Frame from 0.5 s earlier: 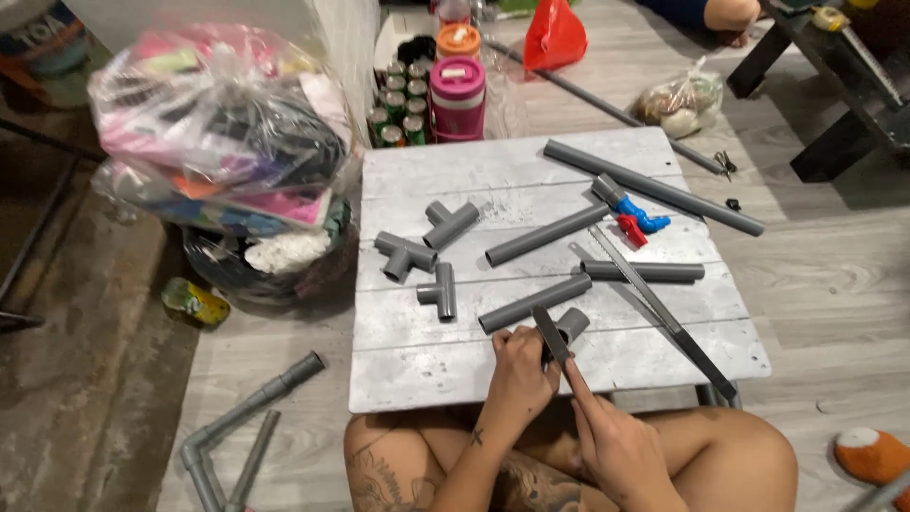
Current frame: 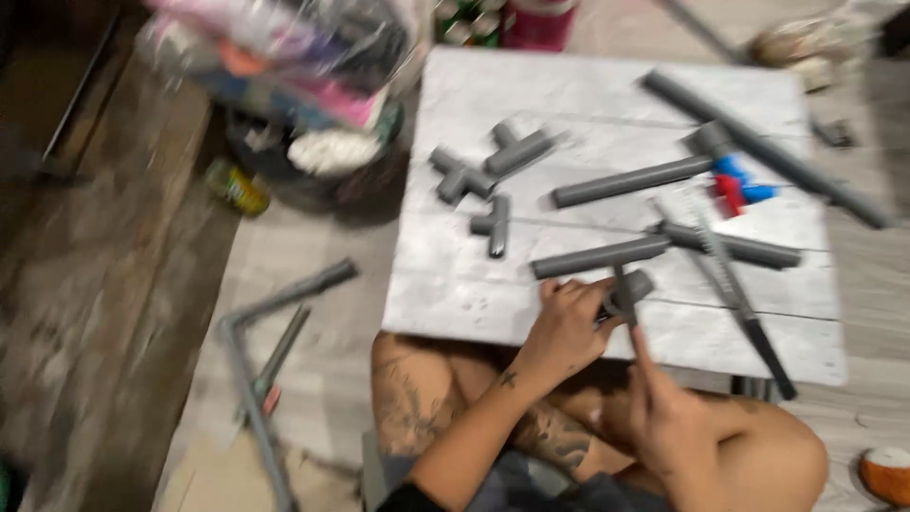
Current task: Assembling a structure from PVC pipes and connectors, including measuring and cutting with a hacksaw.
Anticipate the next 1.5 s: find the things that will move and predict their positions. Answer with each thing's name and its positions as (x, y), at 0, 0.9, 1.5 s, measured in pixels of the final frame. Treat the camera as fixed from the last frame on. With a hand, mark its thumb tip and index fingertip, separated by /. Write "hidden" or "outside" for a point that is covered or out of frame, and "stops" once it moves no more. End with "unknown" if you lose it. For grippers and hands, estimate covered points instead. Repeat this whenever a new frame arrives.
gray PVC tee connector: (624, 296) (626, 283) (613, 281)
metal-bladed knife: (627, 302) (637, 297) (628, 274)
left hand: (622, 315)/(622, 285) (625, 305)/(618, 269) (619, 297)/(611, 264)
right hand: (631, 374)/(638, 328) (639, 328)/(636, 295) (635, 336)/(637, 295)

